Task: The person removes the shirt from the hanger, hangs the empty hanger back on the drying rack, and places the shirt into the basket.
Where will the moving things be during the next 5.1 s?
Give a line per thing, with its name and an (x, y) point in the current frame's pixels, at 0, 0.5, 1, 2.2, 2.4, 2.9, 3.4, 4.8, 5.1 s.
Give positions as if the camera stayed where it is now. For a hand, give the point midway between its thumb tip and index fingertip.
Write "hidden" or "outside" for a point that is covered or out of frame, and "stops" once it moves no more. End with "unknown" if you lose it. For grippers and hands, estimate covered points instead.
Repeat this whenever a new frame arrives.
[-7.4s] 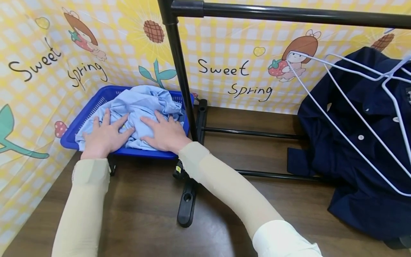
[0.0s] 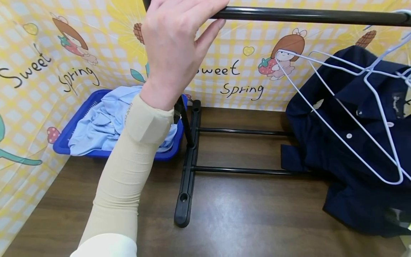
navy blue button shirt: hidden hidden (337, 152) (271, 143) (261, 143) (251, 149) (255, 151) (240, 165) (240, 165)
light blue wire hanger: hidden hidden (361, 127) (280, 131) (265, 133) (257, 129) (279, 130) (236, 138) (238, 135)
left hand: (219, 4) (218, 4) (218, 4) (216, 4) (216, 4) (216, 4) (216, 5) (207, 120) (205, 141)

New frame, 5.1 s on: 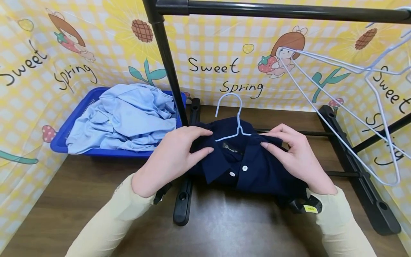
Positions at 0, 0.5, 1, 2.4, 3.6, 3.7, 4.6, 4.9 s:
light blue wire hanger: (239, 133) (236, 134) (236, 132) (230, 125) (218, 119) (218, 119) (219, 114) (217, 105)
left hand: (205, 140) (205, 143) (204, 140) (215, 127) (200, 119) unknown
right hand: (254, 141) (252, 143) (260, 139) (268, 150) (290, 162) (292, 164) (304, 169) (298, 167)

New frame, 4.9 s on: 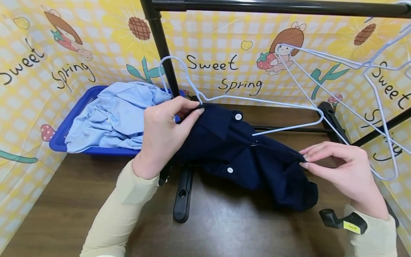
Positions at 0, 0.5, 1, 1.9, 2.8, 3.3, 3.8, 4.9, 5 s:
navy blue button shirt: (238, 157) (236, 158) (231, 159) (231, 163) (228, 167) (229, 165) (233, 165) (237, 164) (237, 164)
light blue wire hanger: (215, 102) (218, 108) (219, 112) (221, 119) (226, 124) (240, 124) (267, 122) (306, 122) (316, 120)
left hand: (194, 109) (200, 113) (204, 117) (207, 123) (214, 130) (216, 132) (206, 132) (195, 127) (190, 127)
right hand: (297, 164) (268, 152) (254, 141) (253, 119) (218, 120) (231, 116) (257, 107) (305, 106) (318, 102)

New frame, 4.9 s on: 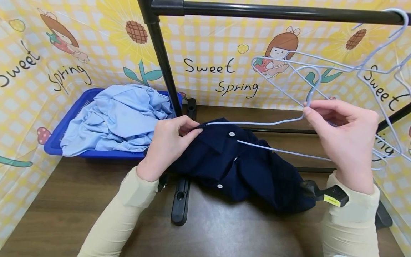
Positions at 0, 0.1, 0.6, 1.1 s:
light blue wire hanger: (302, 124) (311, 121) (321, 115) (319, 113)
left hand: (193, 128) (188, 129) (197, 98) (215, 17)
right hand: (300, 107) (312, 104) (324, 101) (321, 102)

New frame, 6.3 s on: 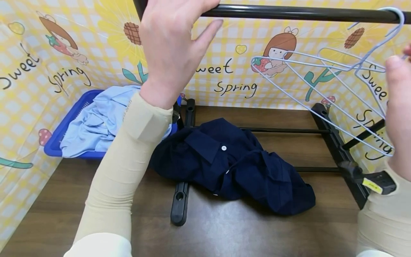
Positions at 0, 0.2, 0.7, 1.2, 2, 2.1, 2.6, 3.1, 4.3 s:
navy blue button shirt: (232, 164) (232, 164) (232, 164) (235, 163) (226, 147) (224, 147) (223, 152) (217, 151) (97, 92)
left hand: (214, 6) (220, 23) (222, 114) (219, 147) (217, 154) (216, 154) (216, 152) (205, 144) (80, 78)
right hand: (389, 55) (354, 69) (289, 126) (268, 167) (252, 128) (243, 130) (226, 144) (221, 144) (126, 95)

